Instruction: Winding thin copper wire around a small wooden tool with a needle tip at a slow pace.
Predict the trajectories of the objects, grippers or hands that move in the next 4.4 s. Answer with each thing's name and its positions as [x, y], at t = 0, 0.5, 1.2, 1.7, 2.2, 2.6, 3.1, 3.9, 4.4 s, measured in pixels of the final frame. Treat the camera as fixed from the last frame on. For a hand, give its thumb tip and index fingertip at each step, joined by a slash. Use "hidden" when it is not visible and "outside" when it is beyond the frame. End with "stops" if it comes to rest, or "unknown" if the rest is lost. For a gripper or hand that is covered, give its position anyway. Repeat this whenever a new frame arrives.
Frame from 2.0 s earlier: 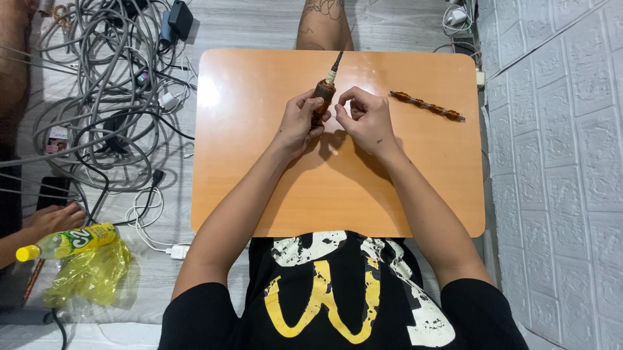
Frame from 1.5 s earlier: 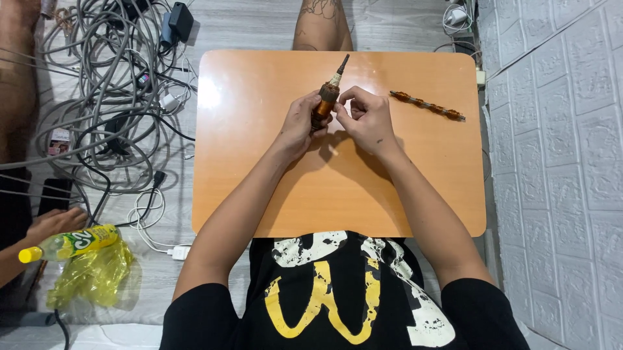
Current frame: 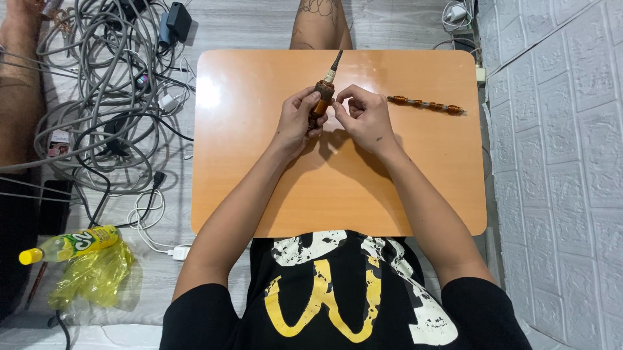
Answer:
left hand: [317, 91]/[327, 90] [321, 95]/[327, 93] [319, 91]/[331, 93] [327, 97]/[334, 101] [325, 98]/[333, 95] [331, 113]/[332, 99] [325, 104]/[330, 94] [321, 97]/[328, 94] [318, 95]/[327, 89]

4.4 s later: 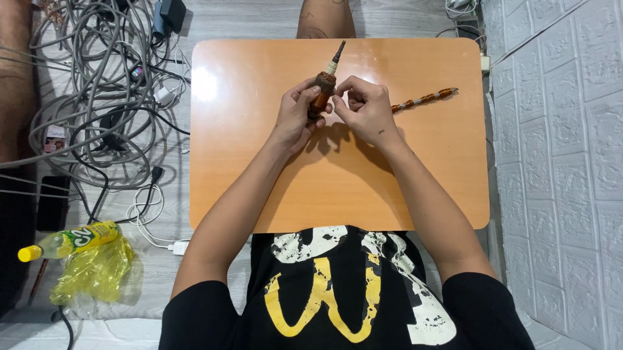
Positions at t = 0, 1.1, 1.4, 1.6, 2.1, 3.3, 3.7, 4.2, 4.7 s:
copper-wound tool with needle tip: [324, 86] [326, 87] [323, 85] [322, 84] [324, 85] [328, 85] [329, 86] [313, 75] [295, 57]
thin metal rod with copper wire coils: [421, 100] [421, 100] [421, 100] [421, 100] [421, 100] [421, 100] [421, 100] [421, 100] [385, 100]
left hand: [318, 87]/[327, 80] [325, 91]/[332, 89] [321, 87]/[330, 85] [319, 85]/[327, 82] [316, 82]/[328, 82] [316, 81]/[328, 78] [327, 92]/[333, 84] [313, 74]/[320, 74] [295, 54]/[299, 50]
right hand: [336, 101]/[339, 101] [335, 102]/[336, 101] [336, 100]/[337, 100] [337, 100]/[338, 99] [336, 99]/[338, 99] [336, 98]/[337, 98] [336, 100]/[337, 98] [344, 98]/[344, 87] [354, 99]/[355, 92]

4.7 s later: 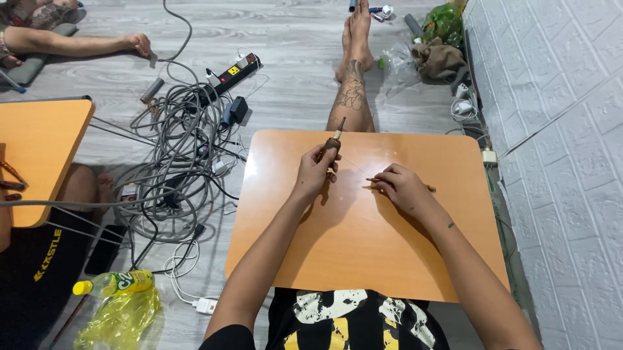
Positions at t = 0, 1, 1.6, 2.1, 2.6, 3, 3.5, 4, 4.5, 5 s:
copper-wound tool with needle tip: [331, 150] [282, 137] [214, 117] [223, 122] [316, 147] [340, 160] stops
thin metal rod with copper wire coils: [400, 185] [411, 184] [441, 188] [434, 190] [429, 191] stops
left hand: [332, 148]/[335, 145] [282, 136]/[288, 136] [212, 114]/[215, 116] [223, 122]/[228, 123] [315, 148]/[321, 143] [340, 163]/[347, 153] [338, 167]/[348, 164] [339, 175]/[344, 167] [334, 173]/[340, 163] [333, 165]/[344, 160]
right hand: [376, 183]/[377, 177] [386, 179]/[387, 173] [425, 187]/[417, 179] [415, 189]/[414, 184] [356, 190]/[355, 172] [352, 173]/[352, 172] stops

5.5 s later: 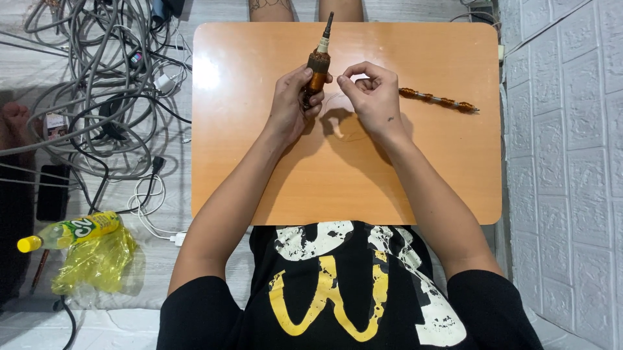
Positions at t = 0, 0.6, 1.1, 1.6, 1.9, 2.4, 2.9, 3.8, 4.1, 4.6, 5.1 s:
left hand: [308, 72]/[323, 71] [300, 68]/[321, 69] [302, 63]/[315, 65] [309, 67]/[323, 66] [308, 64]/[319, 70] [307, 64]/[324, 61] [320, 72]/[333, 62] [307, 64]/[323, 63] [307, 64]/[332, 61] [311, 67]/[323, 68] [303, 61]/[320, 57]

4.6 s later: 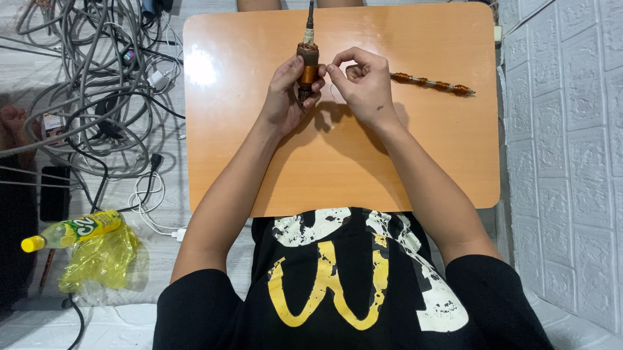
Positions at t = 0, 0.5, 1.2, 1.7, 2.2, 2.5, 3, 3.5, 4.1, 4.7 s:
left hand: [301, 59]/[313, 60] [292, 54]/[311, 48] [299, 58]/[312, 47] [293, 56]/[309, 45] [297, 58]/[309, 59] [296, 55]/[311, 49] [291, 54]/[311, 48] [297, 57]/[311, 50] [294, 52]/[314, 56] [300, 62]/[316, 53]

